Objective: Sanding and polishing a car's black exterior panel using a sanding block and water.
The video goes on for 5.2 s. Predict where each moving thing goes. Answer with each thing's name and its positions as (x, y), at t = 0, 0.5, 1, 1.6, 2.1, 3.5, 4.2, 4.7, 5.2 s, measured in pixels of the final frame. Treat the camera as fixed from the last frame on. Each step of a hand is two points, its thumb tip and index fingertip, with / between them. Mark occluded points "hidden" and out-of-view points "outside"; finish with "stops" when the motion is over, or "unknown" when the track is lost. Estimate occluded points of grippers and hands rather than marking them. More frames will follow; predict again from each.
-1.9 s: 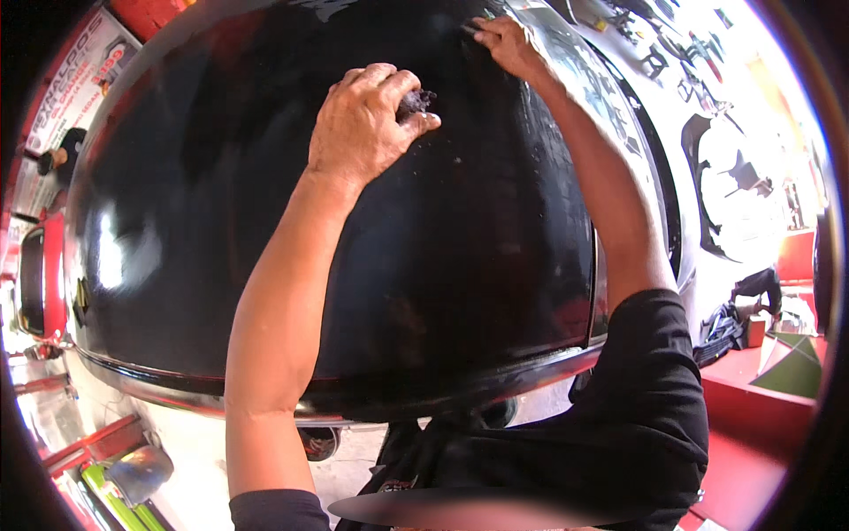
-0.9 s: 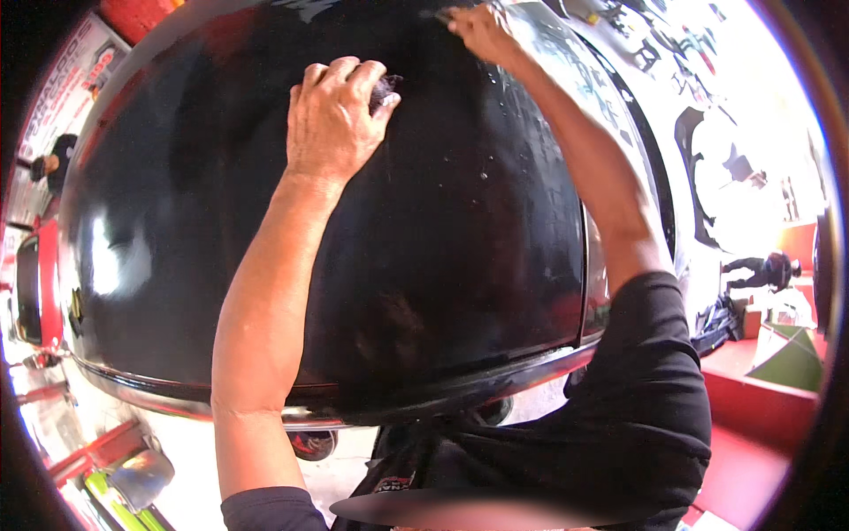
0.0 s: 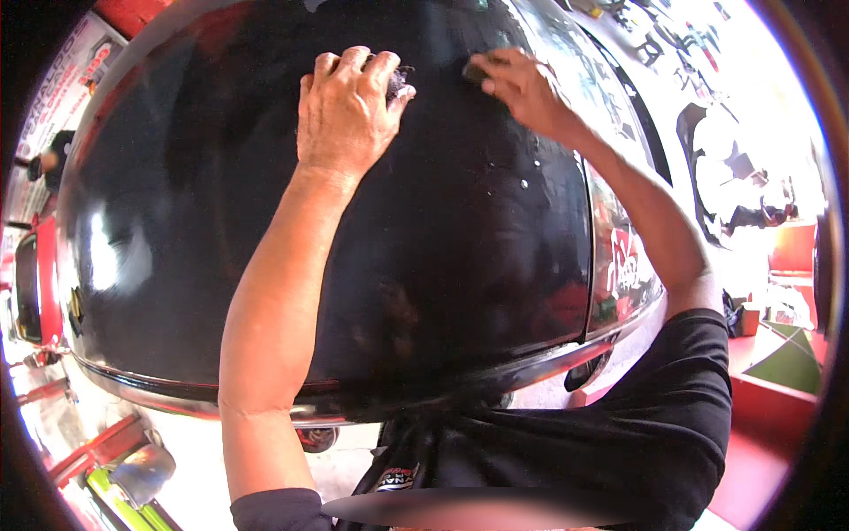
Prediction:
dark sanding block: (478, 72) (462, 91) (445, 28) (519, 7) (516, 3) (455, 33) (476, 101) (464, 21) outside
crumpled purple rag: (395, 84) (380, 87) (379, 94) (416, 70) (407, 77) (344, 102) (375, 83) (391, 78) (442, 68)
left hand: (405, 90)/(388, 59) (392, 93)/(374, 64) (391, 99)/(375, 68) (427, 82)/(418, 51) (421, 85)/(409, 53) (376, 102)/(358, 75) (390, 89)/(374, 62) (402, 84)/(390, 56) (426, 78)/(416, 48)
right hand: (483, 84)/(473, 59) (469, 105)/(456, 87) (446, 41)/(444, 33) (510, 13)/(510, 5) (506, 6)/(512, 5) (466, 42)/(462, 31) (488, 109)/(474, 83) (473, 39)/(468, 28) outside

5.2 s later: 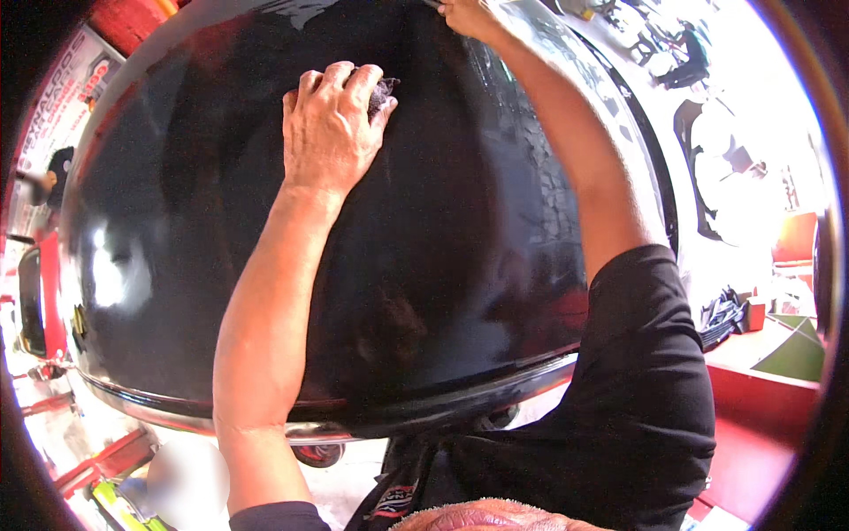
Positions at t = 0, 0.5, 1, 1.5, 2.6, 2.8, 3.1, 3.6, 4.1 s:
dark sanding block: (435, 4) (412, 6) (391, 76) outside outside (383, 55) (425, 3) (427, 12) (419, 24)
crumpled purple rag: (379, 96) (367, 98) (325, 111) (374, 101) (369, 102) (323, 125) (360, 105) (350, 108) (332, 117)
left hand: (365, 108)/(352, 79) (348, 121)/(334, 94) (337, 120)/(323, 94) (369, 117)/(355, 85) (373, 119)/(358, 86) (335, 135)/(320, 106) (364, 119)/(349, 88) (358, 119)/(343, 90) (348, 127)/(335, 97)
right hand: (419, 18)/(421, 17) (396, 27)/(386, 16) (407, 81)/(393, 64) outside outside (393, 58)/(382, 46) (420, 9)/(420, 9) (428, 12)/(421, 4) (431, 31)/(424, 20)

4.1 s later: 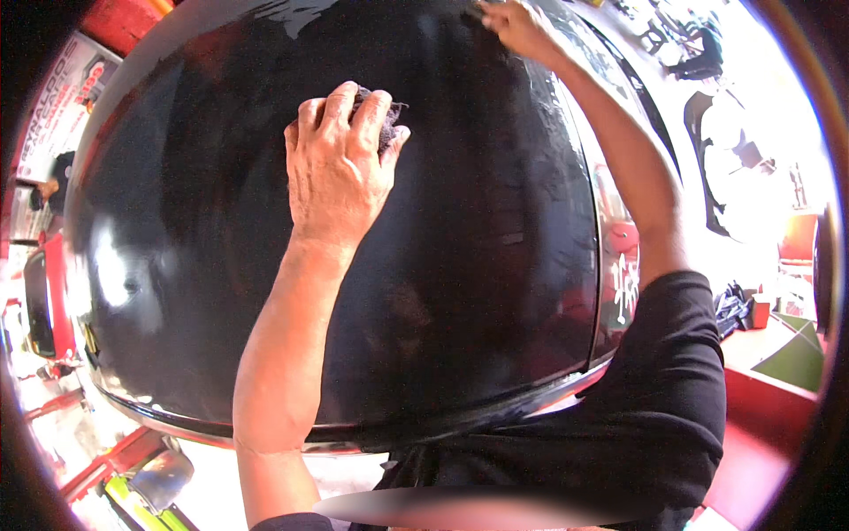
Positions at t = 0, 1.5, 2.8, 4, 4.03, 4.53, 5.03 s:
dark sanding block: (476, 11) (467, 120) (444, 36) (531, 21) (499, 35) (531, 23) (555, 6)
crumpled purple rag: (385, 119) (377, 123) (396, 115) (427, 93) (400, 114) (424, 99) (446, 86)
left hand: (402, 131)/(388, 97) (389, 131)/(376, 102) (409, 122)/(397, 93) (437, 104)/(430, 74) (408, 119)/(400, 90) unknown
right hand: (489, 20)/(482, 6) (478, 124)/(455, 106) (466, 45)/(453, 31) (533, 23)/(527, 14) (502, 36)/(496, 27) (515, 47)/(513, 38) (498, 21)/(503, 19)

